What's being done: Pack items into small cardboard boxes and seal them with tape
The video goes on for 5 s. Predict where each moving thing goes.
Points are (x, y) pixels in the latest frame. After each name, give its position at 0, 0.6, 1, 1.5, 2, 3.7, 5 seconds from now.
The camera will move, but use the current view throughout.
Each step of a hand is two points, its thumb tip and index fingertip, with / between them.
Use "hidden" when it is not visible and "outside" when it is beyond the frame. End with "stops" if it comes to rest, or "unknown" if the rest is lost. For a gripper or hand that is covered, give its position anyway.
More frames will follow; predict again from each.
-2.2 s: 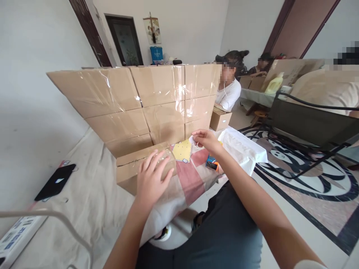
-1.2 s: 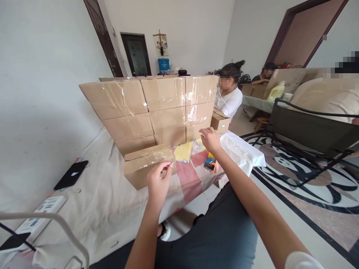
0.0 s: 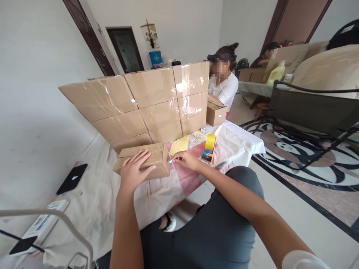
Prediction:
right hand: (173, 161)/(172, 163) (169, 160)/(171, 162) (169, 171)/(164, 166) (169, 174)/(164, 160) (169, 172)/(164, 164) (170, 170)/(166, 161) (166, 160)/(166, 159)

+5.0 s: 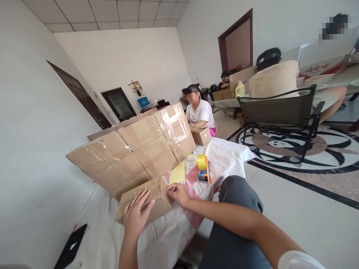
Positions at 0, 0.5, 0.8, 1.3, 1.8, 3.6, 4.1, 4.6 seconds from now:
sealed small cardboard box: (145, 202) (144, 203) (143, 204) (144, 205) (144, 204) (211, 135) (201, 136) (177, 136)
right hand: (165, 193)/(165, 192) (165, 193)/(167, 192) (164, 193)/(166, 192) (163, 192)/(165, 191) (173, 190)/(174, 191) (216, 142)/(232, 126) (203, 147)/(212, 135) (159, 155)/(166, 159)

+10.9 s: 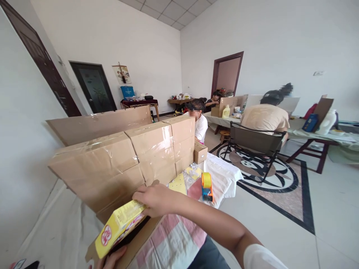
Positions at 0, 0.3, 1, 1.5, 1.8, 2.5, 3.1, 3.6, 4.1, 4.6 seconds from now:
small cardboard box with open flaps: hidden (127, 244) (134, 230) (140, 228) (137, 224) (138, 214) (140, 207) (140, 208) (140, 210) (140, 211)
yellow snack carton: (122, 224) (134, 214) (137, 219) (135, 226) (136, 224) (143, 216) stops
right hand: (142, 213)/(137, 203) (152, 203)/(144, 193) (144, 202)/(142, 204) (141, 213)/(138, 214) (141, 216)/(135, 212) (157, 185)/(152, 178) (161, 190)/(158, 177) (157, 190)/(148, 192) (160, 189)/(149, 195) (161, 194)/(150, 196)

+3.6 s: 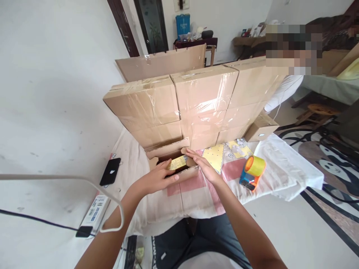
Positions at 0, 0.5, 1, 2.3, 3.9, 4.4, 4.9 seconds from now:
small cardboard box with open flaps: (174, 164) (174, 166) (174, 167) (179, 186) hidden (176, 189) (174, 189)
orange and blue tape dispenser with yellow roll: (252, 173) (252, 173) (252, 173) (252, 173) (252, 173) (251, 174) (252, 192)
left hand: (178, 177)/(177, 173) (180, 181)/(174, 179) (159, 167)/(164, 162) (159, 187)/(168, 164) unknown
right hand: (193, 156)/(184, 153) (197, 156)/(184, 155) (196, 160)/(186, 156) (196, 179)/(198, 161) (240, 185)/(243, 176) (253, 175)/(251, 170) (263, 194)/(252, 186)

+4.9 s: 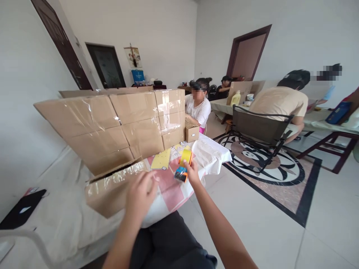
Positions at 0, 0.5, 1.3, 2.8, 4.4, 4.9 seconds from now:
orange and blue tape dispenser with yellow roll: (183, 166) (169, 171) (168, 167) (165, 170) (174, 165) (169, 156)
left hand: (155, 177)/(154, 171) (167, 177)/(169, 186) (162, 182)/(166, 193) (162, 188)/(162, 196) (152, 183)/(160, 190) (142, 182)/(150, 183)
right hand: (184, 160)/(181, 161) (174, 167)/(171, 178) (176, 158)/(174, 167) (175, 160)/(170, 165) (183, 156)/(178, 160) unknown

